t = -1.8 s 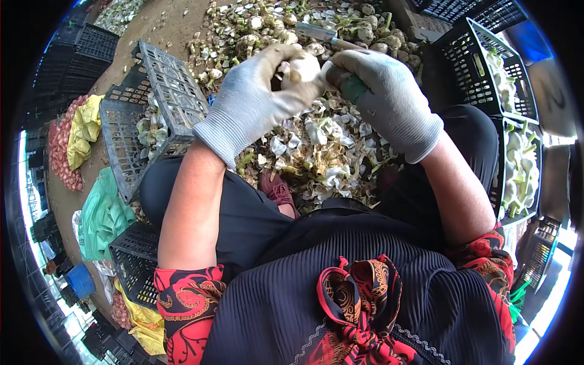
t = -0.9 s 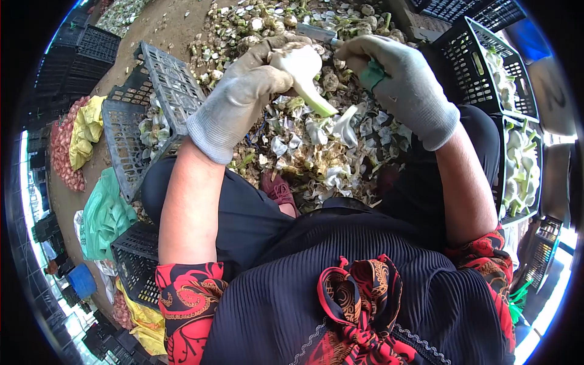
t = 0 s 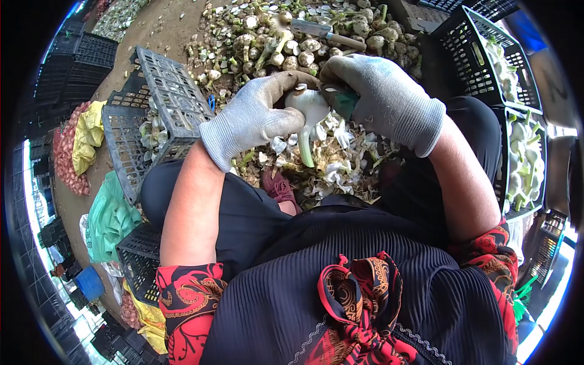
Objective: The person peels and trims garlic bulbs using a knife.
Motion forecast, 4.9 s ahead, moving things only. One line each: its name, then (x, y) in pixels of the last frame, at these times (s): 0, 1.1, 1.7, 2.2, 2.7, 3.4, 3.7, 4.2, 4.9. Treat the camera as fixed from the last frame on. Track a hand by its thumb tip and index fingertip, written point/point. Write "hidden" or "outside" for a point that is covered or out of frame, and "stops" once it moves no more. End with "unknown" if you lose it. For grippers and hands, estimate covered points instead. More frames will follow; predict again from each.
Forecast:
garlic bulb with green stalk: (308, 107) (294, 73) (307, 96) (304, 95) (310, 98) (281, 62) (301, 55) (316, 66) (298, 88)
left hand: (299, 120)/(315, 87) (295, 76)/(305, 65) (305, 90)/(309, 86) (324, 106)/(324, 93) (314, 123)/(315, 69) (303, 72)/(284, 44) (319, 51)/(315, 43) (289, 23)/(308, 44) (256, 36)/(264, 38)
right hand: (328, 93)/(331, 77) (326, 81)/(321, 54) (330, 83)/(329, 69) (329, 94)/(336, 81) (343, 76)/(344, 63) (303, 114)/(301, 104) (318, 114)/(313, 107) (345, 122)/(328, 112) (337, 136)/(318, 130)

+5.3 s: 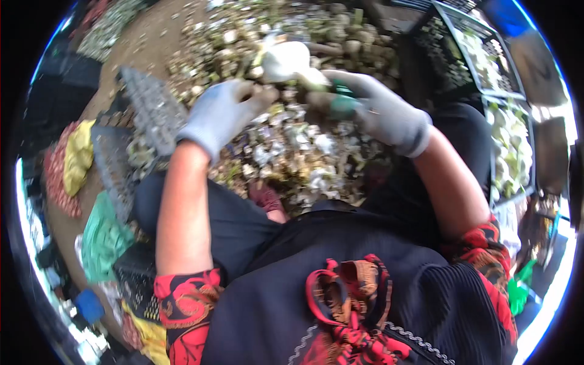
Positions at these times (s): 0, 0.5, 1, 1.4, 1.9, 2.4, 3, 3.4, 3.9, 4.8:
garlic bulb with green stalk: (287, 61) (451, 41) (525, 105) hidden hidden hidden hidden hidden hidden hidden
garlic bulb with green stalk: hidden hidden hidden hidden hidden hidden (279, 89) (272, 102) (267, 82) (286, 70)
left hand: (261, 105)/(254, 100) (283, 103)/(281, 93) (303, 109)/(301, 94) (290, 105)/(285, 89) (244, 98)/(243, 77) (257, 85)/(240, 71) (277, 66)/(300, 71) (268, 80)/(284, 93) (258, 79)/(269, 67) (275, 85)/(279, 62)
right hand: (320, 101)/(302, 93) (453, 45)/(440, 46) (524, 100)/(516, 97) (441, 49)/(428, 45) (308, 88)/(303, 79) (274, 79)/(276, 59) (297, 106)/(306, 87) (302, 109)/(296, 98) (292, 98)/(283, 81) (317, 47)/(306, 54)

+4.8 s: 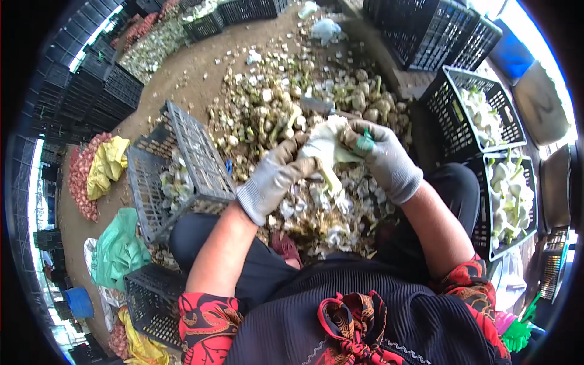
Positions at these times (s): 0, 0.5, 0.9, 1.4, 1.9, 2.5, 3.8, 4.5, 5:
garlic bulb with green stalk: (320, 148) (303, 143) (286, 131) (300, 137) (304, 136) (307, 141) (312, 147) (527, 207) (507, 248)
left hand: (312, 160)/(315, 139) (284, 148)/(300, 122) (262, 121)/(285, 110) (278, 122)/(302, 122) (283, 121)/(308, 120) (290, 120)/(318, 127) (285, 131)/(314, 135) (301, 149)/(317, 134) (300, 155)/(312, 141)
right hand: (343, 132)/(336, 136) (365, 121)/(361, 119) (326, 166)/(324, 125) (320, 157)/(321, 142) (326, 151)/(326, 138) (330, 140)/(336, 133) (334, 206)/(340, 194) (528, 201)/(529, 187) (509, 242)/(510, 237)

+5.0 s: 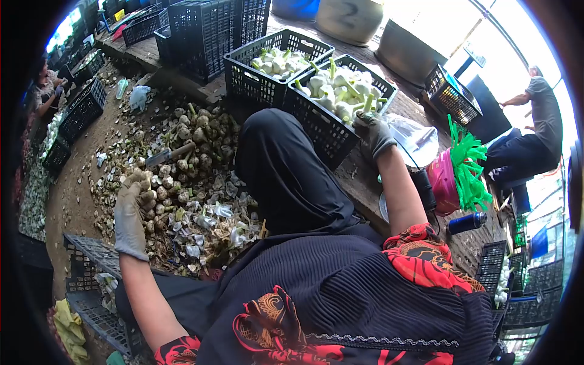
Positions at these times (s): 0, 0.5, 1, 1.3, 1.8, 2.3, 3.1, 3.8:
garlic bulb with green stalk: (363, 117) (367, 90) hidden hidden hidden hidden hidden hidden
left hand: (135, 184)/(140, 173) (164, 178)/(163, 173) (189, 171)/(187, 164) (192, 172)/(190, 166) (193, 175)/(191, 167) (195, 177)/(193, 170) (92, 175)/(101, 167) (77, 193)/(89, 184)
right hand: (359, 112)/(359, 109) (352, 95)/(363, 81) (356, 90)/(357, 78) (353, 81)/(354, 73) (372, 81)/(379, 79) (391, 89)/(399, 88) (339, 111)/(339, 98) (342, 136)/(346, 109)

